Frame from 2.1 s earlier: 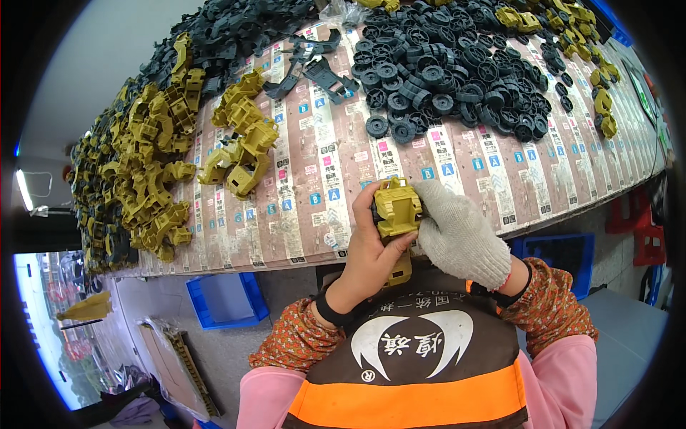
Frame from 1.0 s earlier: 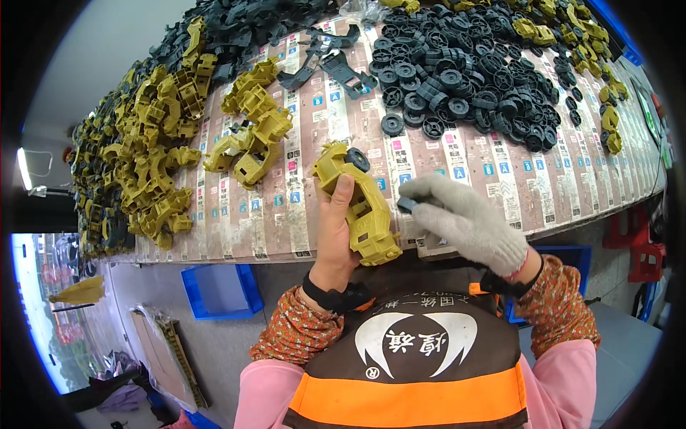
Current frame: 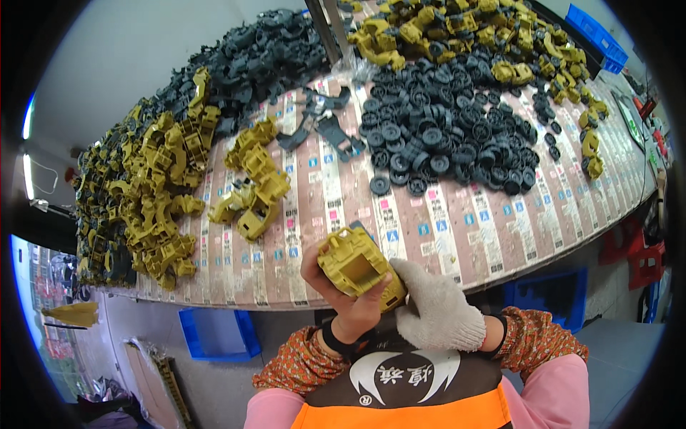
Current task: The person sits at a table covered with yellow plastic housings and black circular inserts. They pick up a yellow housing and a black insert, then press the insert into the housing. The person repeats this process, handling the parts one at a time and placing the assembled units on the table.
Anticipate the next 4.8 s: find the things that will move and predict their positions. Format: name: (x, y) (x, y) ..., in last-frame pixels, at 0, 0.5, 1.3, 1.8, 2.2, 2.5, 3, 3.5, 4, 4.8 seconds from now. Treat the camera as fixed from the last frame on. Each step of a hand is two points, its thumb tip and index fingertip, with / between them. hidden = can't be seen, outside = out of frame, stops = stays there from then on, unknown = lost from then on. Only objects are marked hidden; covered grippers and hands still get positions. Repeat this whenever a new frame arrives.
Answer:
yellow plastic housing: (361, 268) (386, 96) hidden hidden hidden hidden hidden hidden hidden hidden
yellow plastic housing: (266, 172) (266, 172) (266, 172) (266, 172) (282, 187) (325, 180) (328, 197) (317, 178) (368, 233) (382, 288)
yellow plastic housing: (257, 217) (257, 217) (257, 217) (278, 224) (298, 231) (316, 238) (309, 244) stops
black plastic wheel: (360, 228) (359, 80) hidden hidden hidden hidden hidden hidden hidden hidden
black plastic wheel: (379, 186) (379, 186) (379, 186) (379, 186) (379, 186) (380, 185) (385, 199) (390, 215) (397, 235) (409, 250)
left hand: (386, 269)/(311, 237) (311, 203)/(289, 177) (296, 183)/(290, 162) (295, 197)/(261, 167) (298, 204)/(261, 176) (337, 250)/(321, 210) (321, 220)/(297, 189) (310, 179)/(288, 149) (360, 226)/(370, 200) (382, 269)/(368, 244)
right hand: (401, 308)/(397, 265) (400, 117)/(411, 127) (363, 143)/(363, 130) (350, 198)/(339, 182) (415, 186)/(414, 180) (401, 189)/(398, 182) (401, 207)/(395, 193) (407, 217)/(397, 204) (409, 237)/(394, 212) (421, 254)/(412, 230)

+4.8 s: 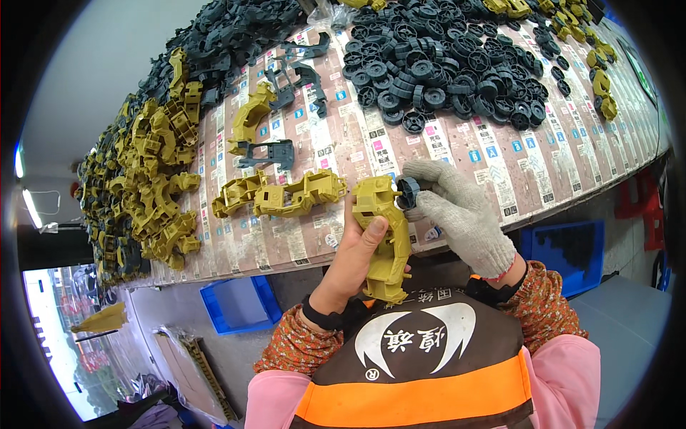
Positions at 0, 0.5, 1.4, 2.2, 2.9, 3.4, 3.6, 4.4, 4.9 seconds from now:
yellow plastic housing: (384, 238) (391, 238) (394, 214) (391, 202) (393, 207) (404, 203) (387, 211) (424, 258) (404, 221)
black plastic wheel: (407, 193) (411, 196) (408, 176) (382, 148) (400, 148) (411, 148) (400, 162) hidden hidden
black plastic wheel: hidden hidden hidden (445, 207) (438, 224) (433, 235) (409, 248) (418, 284) hidden
black plastic wheel: hidden hidden (565, 87) (565, 87) (565, 87) (565, 87) (565, 87) (450, 195) (446, 207)
left hand: (379, 217)/(367, 192) (405, 228)/(374, 190) (408, 201)/(380, 167) (384, 175)/(381, 163) (414, 208)/(354, 164) (402, 181)/(379, 152) (378, 188)/(379, 167) (427, 206)/(438, 191) (394, 198)/(390, 174)
right hand: (422, 197)/(409, 171) (423, 201)/(416, 179) (514, 121)/(512, 112) (455, 213)/(451, 184) (443, 252)/(436, 220) (533, 104)/(529, 98) (568, 82)/(573, 82) (464, 194)/(457, 179) (449, 214)/(445, 199)

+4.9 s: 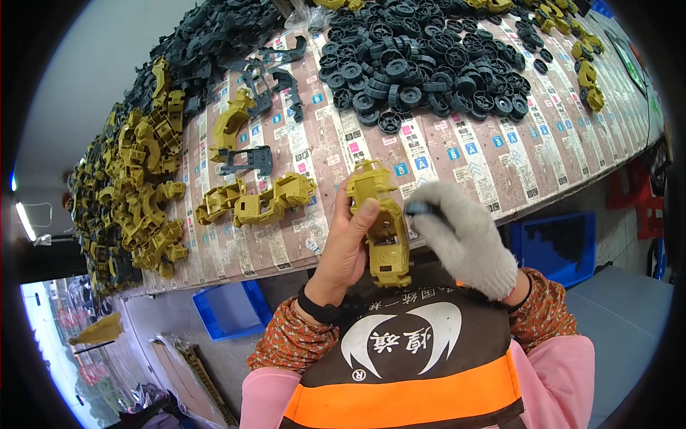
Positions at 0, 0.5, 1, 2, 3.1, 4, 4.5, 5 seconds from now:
yellow plastic housing: (382, 223) (386, 240) (394, 228) (367, 219) (356, 215) (343, 215) (325, 218) outside
black plastic wheel: (420, 208) (408, 197) (399, 190) (380, 176) (357, 172) (341, 179) (311, 53) outside
black plastic wheel: hidden hidden hidden hidden (473, 147) (399, 237) hidden hidden
left hand: (369, 201)/(366, 177) (375, 212)/(369, 184) (414, 245)/(381, 190) (332, 177)/(370, 177) (317, 177)/(354, 175) (337, 219)/(288, 172) (328, 235)/(262, 195) (252, 188)/(236, 165)
right hand: (425, 215)/(421, 200) (414, 210)/(408, 181) (421, 228)/(419, 201) (511, 105)/(505, 91) (472, 166)/(469, 136) (417, 257)/(400, 216) (372, 271)/(374, 199) (350, 5)/(361, 18)

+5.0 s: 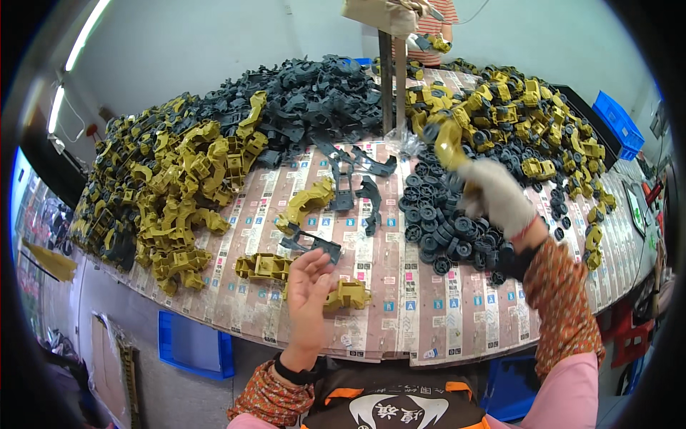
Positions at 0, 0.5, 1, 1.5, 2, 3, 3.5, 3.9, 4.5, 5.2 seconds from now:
yellow plastic housing: (338, 295) (338, 295) (336, 291) (347, 271) (402, 320) (419, 341) (427, 318) (424, 325) (415, 340) (407, 363)
black plastic wheel: hidden hidden hidden hidden hidden (454, 319) (453, 326) (450, 323) (434, 341) (434, 326)
left hand: (328, 277)/(317, 249) (309, 276)/(306, 256) (337, 298)/(341, 266) (325, 268)/(338, 236) (383, 287)/(403, 291) (405, 311)/(421, 311) (424, 343)/(417, 304) (397, 337)/(395, 308) (418, 337)/(403, 302) (404, 330)/(409, 320)
right hand: (462, 168)/(460, 177) (445, 155)/(447, 146) (479, 297)/(474, 275) (540, 280)/(540, 273) (515, 270)/(515, 261) (459, 329)/(454, 304) (462, 332)/(455, 311) (454, 330)/(450, 312) (440, 350)/(432, 326) (442, 333)/(434, 312)

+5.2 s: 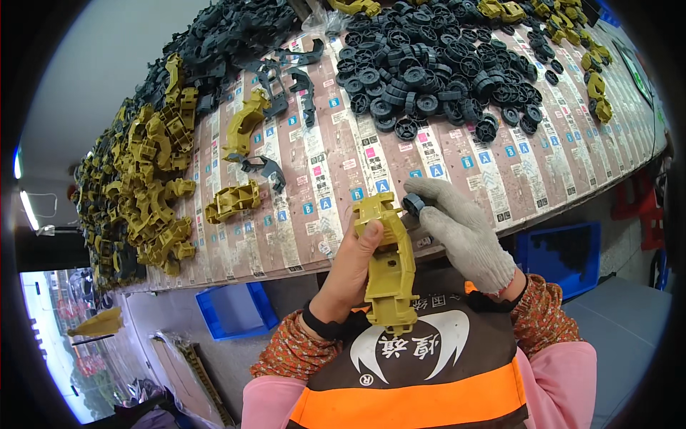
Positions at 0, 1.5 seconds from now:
yellow plastic housing: (388, 263) (380, 235)
black plastic wheel: (414, 206) (382, 181)
left hand: (373, 220)/(387, 207) (381, 212)/(370, 184)
right hand: (425, 214)/(410, 189) (504, 117)/(504, 105)

